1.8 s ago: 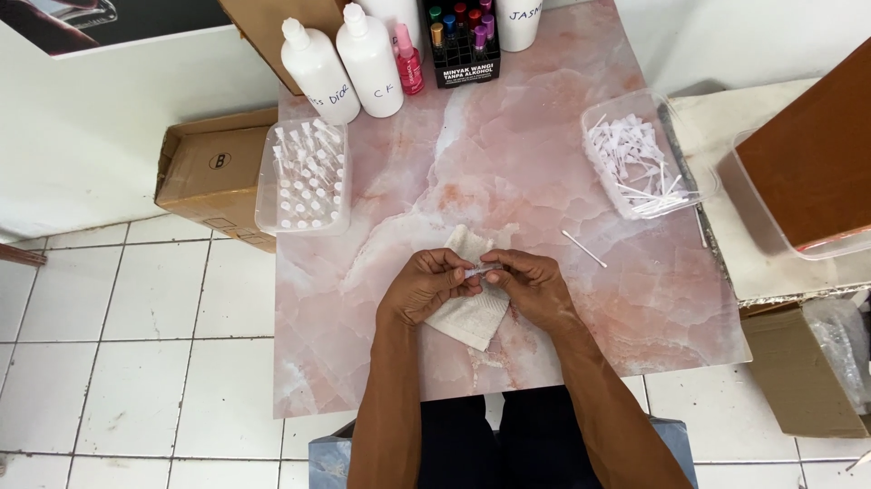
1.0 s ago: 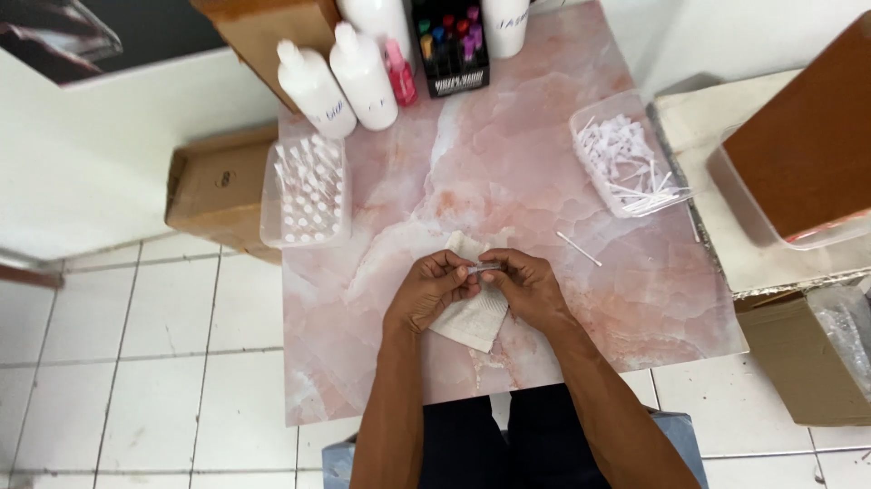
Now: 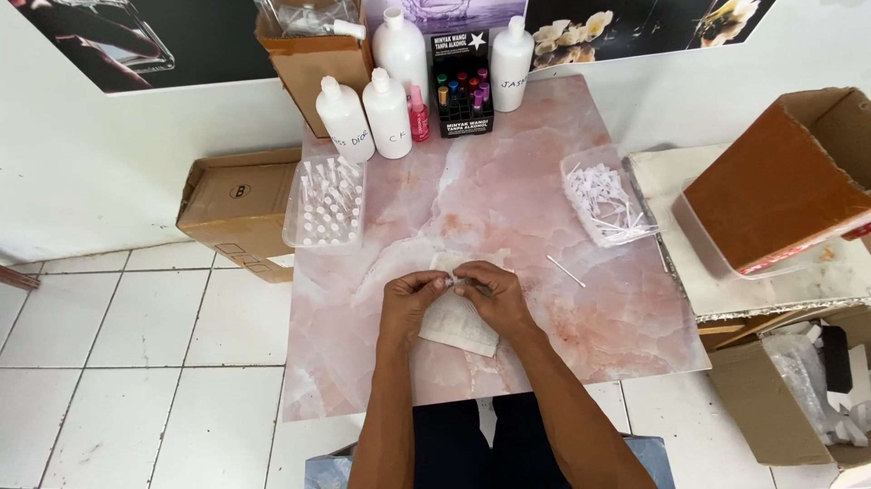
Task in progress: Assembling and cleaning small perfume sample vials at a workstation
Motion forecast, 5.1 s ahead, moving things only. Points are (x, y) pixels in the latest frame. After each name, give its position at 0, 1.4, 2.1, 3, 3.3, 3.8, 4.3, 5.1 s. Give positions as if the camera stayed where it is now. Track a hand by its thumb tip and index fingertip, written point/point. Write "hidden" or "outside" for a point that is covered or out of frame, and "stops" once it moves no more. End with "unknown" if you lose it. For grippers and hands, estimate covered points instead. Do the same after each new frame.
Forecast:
small clear sample vial: (455, 281) (460, 276) (462, 282) (462, 282) (462, 282) (461, 281) (461, 280) (472, 280)
left hand: (447, 279)/(446, 274) (455, 281)/(457, 273) (460, 285)/(460, 276) (460, 285)/(460, 276) (460, 285)/(460, 276) (459, 284)/(459, 276) (449, 281)/(451, 269) (460, 286)/(464, 279)

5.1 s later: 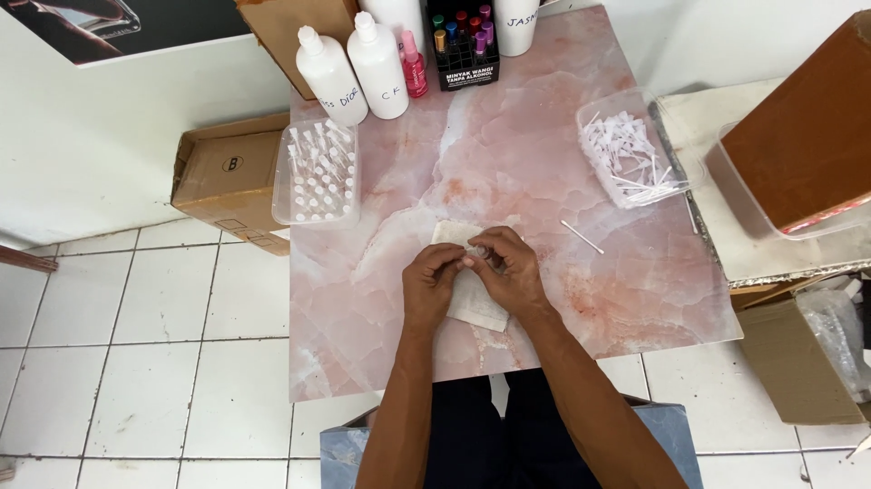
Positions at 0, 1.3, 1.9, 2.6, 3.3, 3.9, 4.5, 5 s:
small clear sample vial: (476, 253) (478, 241) (467, 246) (449, 240) (444, 253) hidden hidden hidden
white cleaning cloth: (474, 281) (474, 281) (474, 281) (474, 281) (470, 268) (466, 275) (467, 261) (475, 281)
left hand: (463, 260)/(467, 252) (460, 255)/(444, 222) (457, 248)/(461, 241) (443, 246)/(438, 237) (446, 250)/(447, 243) (459, 259)/(461, 255) (456, 253)/(461, 256) (458, 256)/(457, 236)
right hand: (463, 259)/(466, 244) (479, 246)/(477, 234) (472, 251)/(470, 237) (485, 237)/(482, 224) (485, 242)/(488, 240) (463, 266)/(457, 256) (466, 265)/(459, 251) (472, 255)/(459, 242)

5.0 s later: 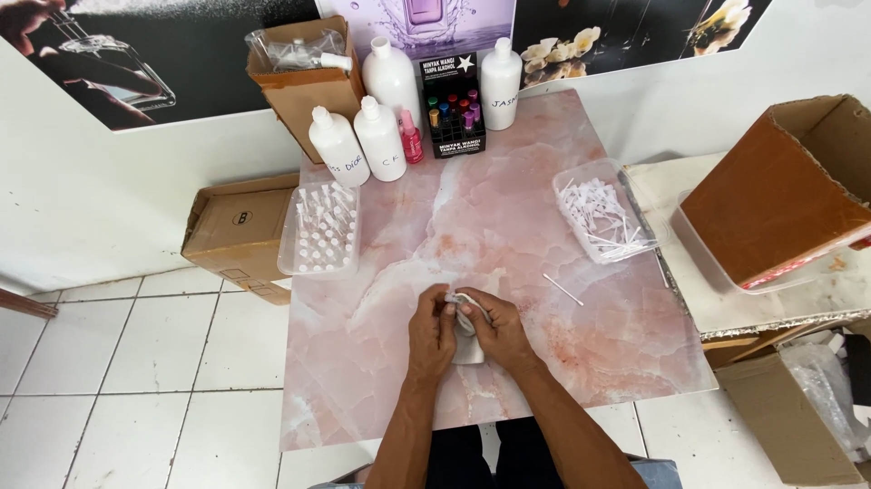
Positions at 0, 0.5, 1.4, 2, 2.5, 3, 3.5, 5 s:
small clear sample vial: hidden (454, 302) (449, 307) (445, 310) (410, 300) (363, 253) (338, 219) hidden
white cleaning cloth: (464, 329) (464, 333) (466, 299) stops
left hand: (448, 305)/(448, 287) (447, 301)/(452, 305) (431, 306)/(444, 298) (442, 310)/(448, 294) (405, 308)/(409, 278) (276, 295)/(279, 271) (311, 251)/(303, 241) (381, 297)/(380, 278)
right hand: (461, 305)/(450, 292) (458, 309)/(449, 295) (484, 294)/(477, 291) (453, 322)/(449, 308) (415, 318)/(414, 281) (359, 261)/(355, 247) (338, 228)/(328, 214) (433, 305)/(428, 287)

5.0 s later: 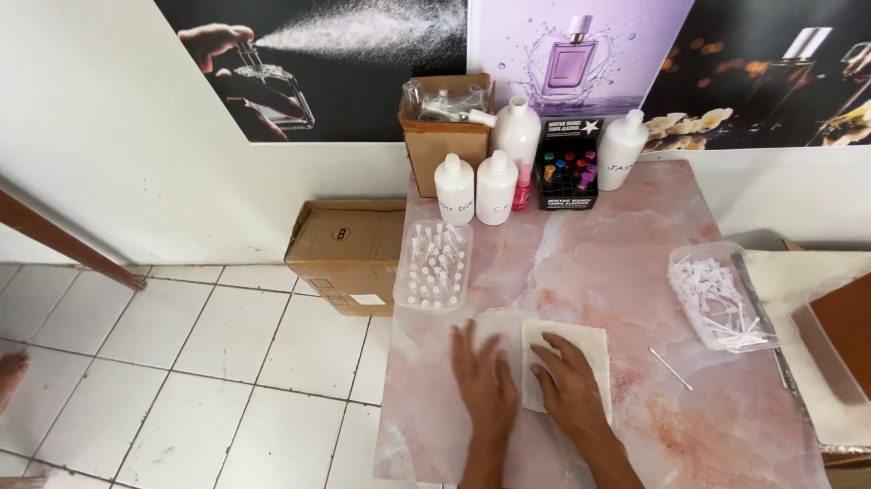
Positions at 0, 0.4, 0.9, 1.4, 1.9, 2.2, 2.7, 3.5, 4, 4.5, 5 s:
left hand: (498, 355)/(499, 336) (548, 401)/(555, 383) (546, 395)/(549, 384) (543, 394)/(548, 385) (540, 392)/(543, 383) (566, 376)/(570, 365) outside outside outside outside outside
right hand: (538, 368)/(534, 347) (569, 406)/(564, 385) (572, 413)/(565, 394) (573, 414)/(565, 398) (576, 415)/(567, 402) (630, 407)/(628, 391) outside outside outside outside outside

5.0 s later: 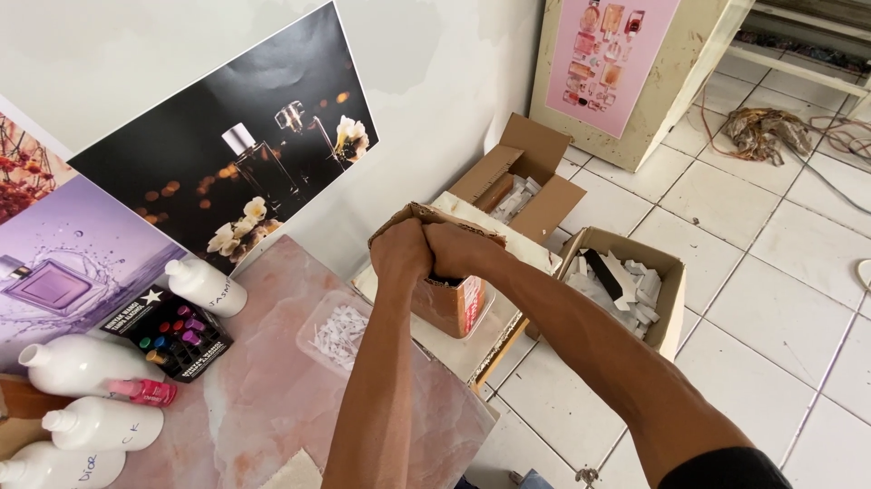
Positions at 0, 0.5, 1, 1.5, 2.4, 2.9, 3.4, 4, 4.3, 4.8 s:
white cleaning cloth: (295, 474) (295, 474) (295, 474) (295, 474) (295, 474) outside outside outside stops
small clear sample vial: hidden hidden (360, 271) outside outside outside outside outside outside outside
left hand: (417, 249)/(422, 249) (422, 216)/(414, 191) (366, 272)/(351, 254) outside/(263, 485) outside outside outside outside outside outside
right hand: (435, 270)/(433, 267) (427, 227)/(406, 203) (369, 279)/(347, 261) outside/(265, 480) outside/(310, 454) (306, 483)/(311, 477) outside outside outside (314, 483)/outside

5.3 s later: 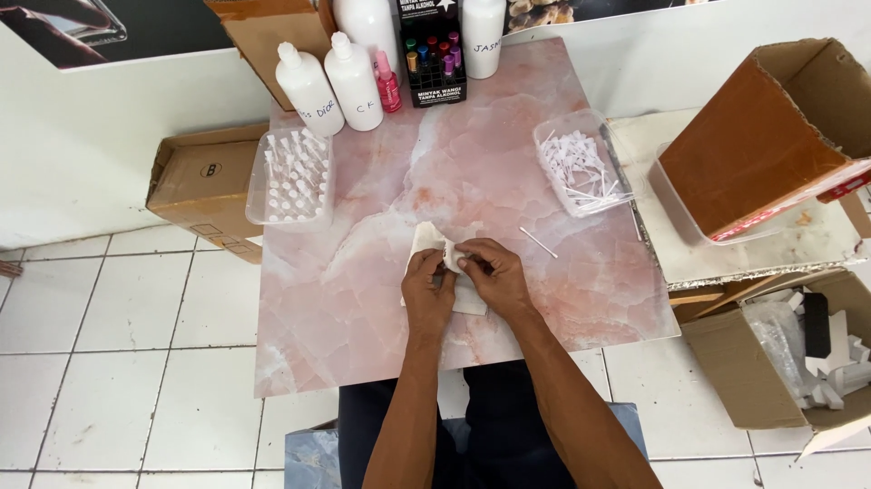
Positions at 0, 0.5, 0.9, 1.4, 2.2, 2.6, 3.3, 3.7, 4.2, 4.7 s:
small clear sample vial: (441, 269) (446, 267) (444, 263) (445, 258) (442, 256) hidden hidden hidden (443, 257) (449, 253)
left hand: (454, 266)/(454, 254) (457, 270)/(455, 259) (442, 264)/(443, 247) (446, 262)/(439, 244) (450, 253)/(441, 236) (453, 256)/(449, 241) (450, 258)/(453, 242) (454, 258)/(453, 235) (450, 256)/(440, 237) (446, 255)/(444, 245)
right hand: (459, 258)/(451, 247) (464, 253)/(457, 252) (471, 248)/(466, 245) (481, 244)/(474, 240) (459, 250)/(454, 244) (460, 252)/(457, 246) (455, 252)/(456, 253) (453, 252)/(454, 237) (467, 244)/(457, 249) (475, 242)/(465, 243)

